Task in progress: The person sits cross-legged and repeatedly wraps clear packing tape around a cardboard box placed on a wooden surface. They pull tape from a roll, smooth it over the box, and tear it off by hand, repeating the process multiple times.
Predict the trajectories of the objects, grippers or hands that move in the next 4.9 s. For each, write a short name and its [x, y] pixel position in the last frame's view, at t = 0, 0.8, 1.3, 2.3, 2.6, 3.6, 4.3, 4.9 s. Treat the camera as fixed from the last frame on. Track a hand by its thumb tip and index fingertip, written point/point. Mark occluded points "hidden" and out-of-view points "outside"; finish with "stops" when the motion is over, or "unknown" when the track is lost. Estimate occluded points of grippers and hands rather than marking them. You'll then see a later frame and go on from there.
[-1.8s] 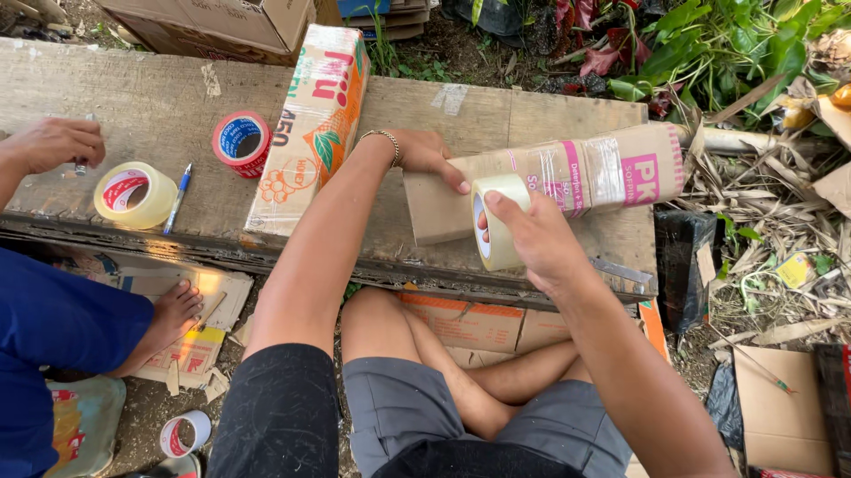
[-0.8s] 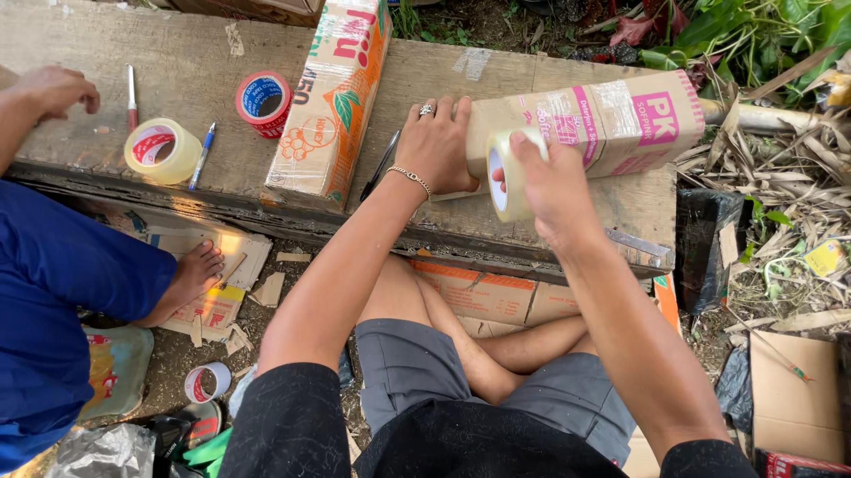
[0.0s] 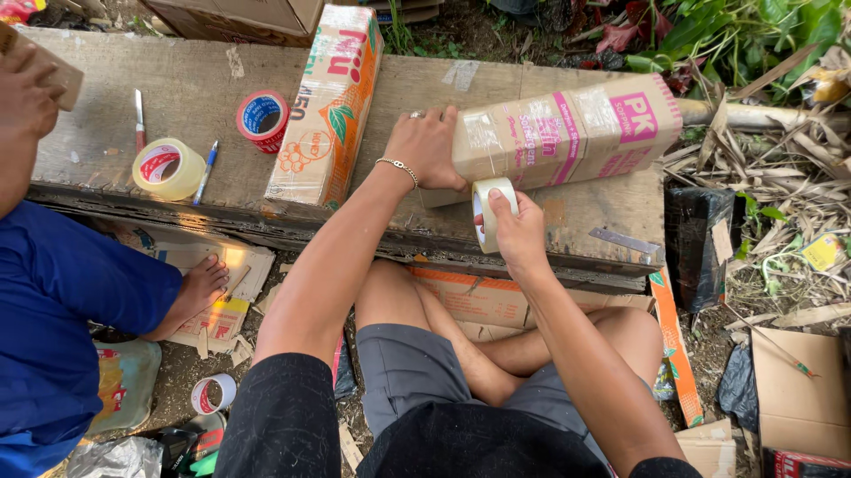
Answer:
long cardboard box with pink print: [548, 141] [554, 158] [545, 137] [545, 134] [536, 138] [541, 150] stops
clear packing tape roll: [495, 215] [501, 176] [493, 136] [478, 92] [476, 117] [494, 217] [497, 173] [493, 138]
left hand: [461, 192]/[444, 119] [460, 175]/[475, 119] [458, 146]/[494, 125] [458, 196]/[441, 103] [455, 195]/[437, 104] [453, 191]/[440, 142] [456, 168]/[485, 144] [463, 138]/[482, 103]
right hand: [494, 191]/[486, 197] [499, 147]/[487, 159] [496, 90]/[480, 108] [492, 89]/[480, 98] [490, 94]/[479, 111] [502, 199]/[494, 214] [501, 139]/[492, 152] [502, 97]/[480, 120]

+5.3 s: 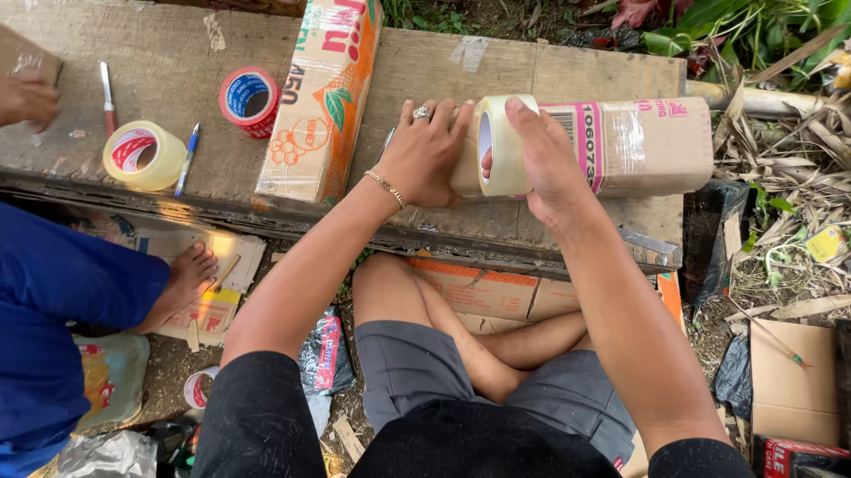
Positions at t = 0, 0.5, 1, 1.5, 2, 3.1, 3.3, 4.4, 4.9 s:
long cardboard box with pink print: [565, 150] [563, 161] [563, 160] [570, 168] [576, 178] [569, 168] [568, 162] [573, 142] [552, 159]
clear packing tape roll: [507, 145] [509, 169] [517, 236] [502, 254] [503, 256] [519, 247] [522, 217] [499, 144] [485, 166]
left hand: [454, 201]/[463, 98] [473, 224]/[459, 119] [472, 216]/[461, 122] [474, 219]/[464, 126] [482, 224]/[476, 127] [474, 212]/[456, 156] [475, 188]/[478, 143] [477, 207]/[463, 114] [465, 227]/[446, 138]
right hand: [516, 102]/[497, 119] [522, 127]/[499, 145] [526, 213]/[508, 220] [505, 240]/[494, 247] [507, 246]/[496, 252] [523, 228]/[512, 224] [524, 205]/[515, 191] [498, 103]/[485, 119] [484, 122]/[471, 139]

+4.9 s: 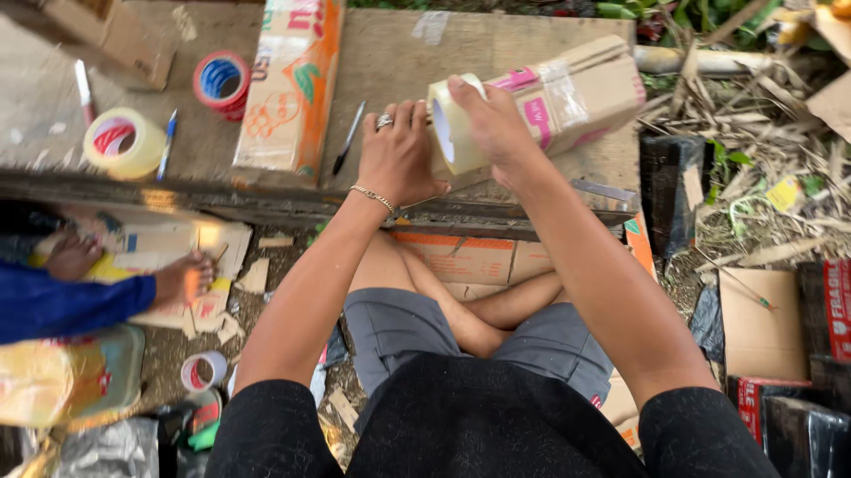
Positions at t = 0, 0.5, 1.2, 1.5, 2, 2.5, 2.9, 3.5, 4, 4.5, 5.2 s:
long cardboard box with pink print: [521, 117] [514, 134] [513, 132] [507, 133] [512, 134] [517, 132] [510, 129] [505, 106] [502, 83] [504, 96] [502, 104]
clear packing tape roll: [459, 123] [453, 138] [457, 154] [469, 206] [473, 238] [465, 227] [467, 207] [464, 153] [448, 82] [439, 74] [437, 81]
left hand: [445, 190]/[421, 102] [435, 204]/[413, 109] [438, 198]/[408, 107] [438, 195]/[412, 106] [440, 197]/[416, 104] [433, 193]/[414, 105] [426, 175]/[398, 121] [430, 138]/[458, 80] [415, 113]/[398, 53] [422, 164]/[400, 69] [432, 164]/[396, 63]
right hand: [454, 79]/[444, 99] [450, 94]/[437, 112] [460, 140]/[454, 138] [473, 183]/[465, 191] [479, 226]/[472, 229] [467, 223]/[462, 226] [469, 182]/[458, 189] [469, 121]/[454, 132] [450, 42]/[433, 70] [436, 18]/[421, 53] [440, 92]/[429, 85]

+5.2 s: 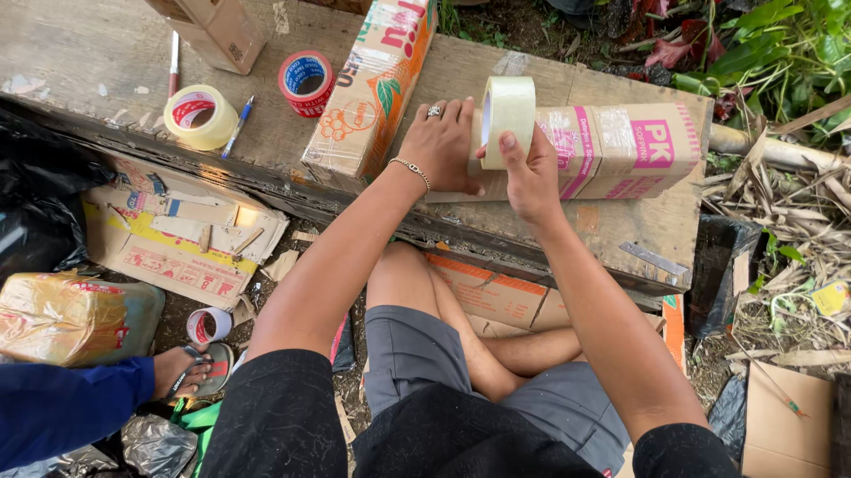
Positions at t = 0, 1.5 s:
clear packing tape roll: [507, 122] [508, 248]
left hand: [481, 198]/[466, 95] [478, 187]/[457, 144]
right hand: [507, 134]/[497, 124] [516, 235]/[503, 238]

